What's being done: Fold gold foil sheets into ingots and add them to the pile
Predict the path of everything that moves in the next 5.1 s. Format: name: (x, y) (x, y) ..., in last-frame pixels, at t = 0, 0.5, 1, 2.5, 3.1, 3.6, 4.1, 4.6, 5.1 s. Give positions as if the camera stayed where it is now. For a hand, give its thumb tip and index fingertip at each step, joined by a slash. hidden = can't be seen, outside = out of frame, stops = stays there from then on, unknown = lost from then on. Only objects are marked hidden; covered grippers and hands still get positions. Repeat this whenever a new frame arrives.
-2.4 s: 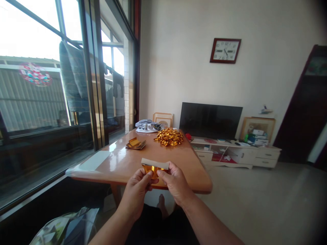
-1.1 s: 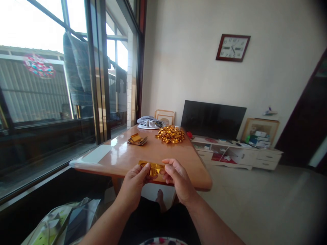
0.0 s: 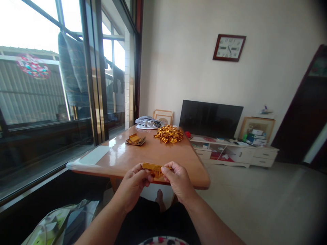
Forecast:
gold foil sheet: (154, 171) (155, 173) (157, 175) (160, 175) (160, 174) (159, 178) (160, 184) (160, 184) (161, 181)
left hand: (151, 170)/(151, 171) (153, 167)/(152, 171) (155, 169)/(155, 167) (152, 168)/(151, 178) (153, 167)/(153, 173) (154, 169)/(154, 175) (157, 172)/(155, 182) (157, 170)/(157, 177) (159, 173)/(158, 175)
right hand: (163, 167)/(164, 172) (163, 169)/(164, 173) (162, 170)/(161, 173) (170, 168)/(167, 175) (171, 168)/(168, 173) (170, 168)/(168, 170) (159, 176)/(161, 181) (160, 177)/(161, 181) (162, 173)/(163, 177)

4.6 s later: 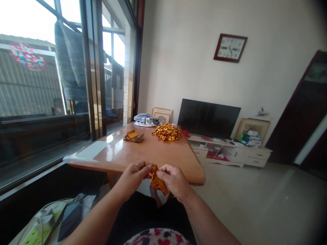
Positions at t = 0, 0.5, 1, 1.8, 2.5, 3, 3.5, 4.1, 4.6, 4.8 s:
gold foil sheet: (157, 179) (159, 176) (159, 176) (159, 176) (160, 174) (159, 174) (158, 172) (157, 171) (156, 173) (156, 174)
left hand: (155, 165)/(154, 172) (156, 169)/(156, 170) (157, 169)/(158, 168) (158, 167)/(157, 169) (159, 168)/(156, 165) (157, 166)/(157, 164) (158, 166)/(156, 168) stops

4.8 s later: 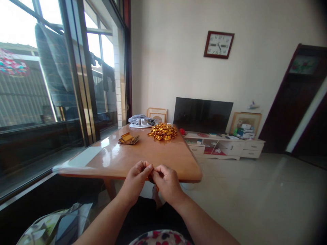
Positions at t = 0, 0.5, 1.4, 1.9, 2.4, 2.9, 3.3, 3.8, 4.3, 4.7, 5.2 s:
gold foil sheet: (151, 176) (154, 181) (155, 183) (152, 178) (153, 176) (150, 174) (149, 177) (150, 176) (147, 170) (148, 169) (151, 168)
left hand: (154, 165)/(152, 171) (151, 168)/(154, 169) (150, 165)/(151, 175) (150, 166)/(149, 172) (152, 168)/(151, 164) (146, 168)/(145, 174) (151, 170)/(149, 175) (153, 170)/(151, 177) (146, 164)/(147, 173) (150, 166)/(152, 168) (152, 168)/(153, 166)
right hand: (153, 171)/(153, 177) (157, 174)/(157, 178) (154, 175)/(156, 178) (155, 173)/(156, 177) (157, 172)/(158, 176) (156, 167)/(156, 170) (152, 169)/(153, 171) (155, 167)/(154, 170) (155, 166)/(150, 165) (155, 164)/(151, 159) (156, 165)/(153, 163)

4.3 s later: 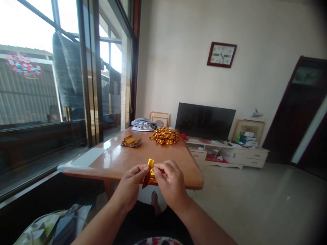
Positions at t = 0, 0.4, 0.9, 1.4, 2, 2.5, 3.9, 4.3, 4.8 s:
gold foil sheet: (150, 173) (151, 172) (153, 172) (154, 171) (155, 172) (155, 177) stops
left hand: (150, 167)/(150, 176) (153, 169)/(154, 171) (155, 171)/(156, 169) (155, 171)/(155, 169) (156, 172)/(157, 172) (155, 171)/(156, 175) (157, 173)/(157, 177) stops
right hand: (158, 170)/(153, 169) (158, 168)/(154, 163) (159, 168)/(156, 166) (156, 167)/(156, 166) (155, 168)/(157, 168) (159, 169)/(158, 167) (158, 171)/(158, 173) stops

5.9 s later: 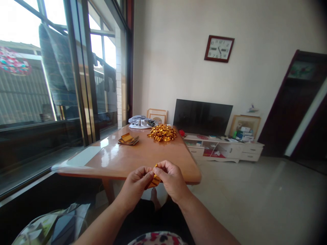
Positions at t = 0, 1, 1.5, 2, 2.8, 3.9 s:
gold foil sheet: (155, 178) (158, 178) (159, 176) (157, 175) (154, 167) (152, 169)
left hand: (157, 171)/(155, 178) (157, 177)/(159, 175) (150, 180)/(150, 172) (150, 176)/(150, 183) (145, 171)/(147, 168) (146, 171)/(147, 169)
right hand: (155, 169)/(156, 170) (160, 165)/(161, 171) (164, 163)/(165, 168) (163, 163)/(165, 167) (162, 166)/(162, 162) (158, 171)/(157, 168)

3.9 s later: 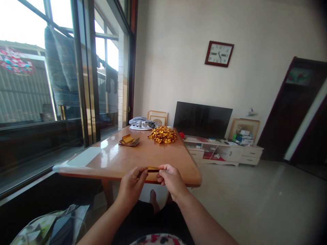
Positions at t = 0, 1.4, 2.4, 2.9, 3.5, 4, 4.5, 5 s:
gold foil sheet: (153, 170) (155, 144) (154, 147) stops
left hand: (147, 173)/(148, 170) (153, 145)/(153, 144) (152, 149)/(151, 146) (152, 149)/(152, 147) stops
right hand: (159, 172)/(158, 169) (159, 146)/(157, 144) (157, 149)/(155, 147) stops

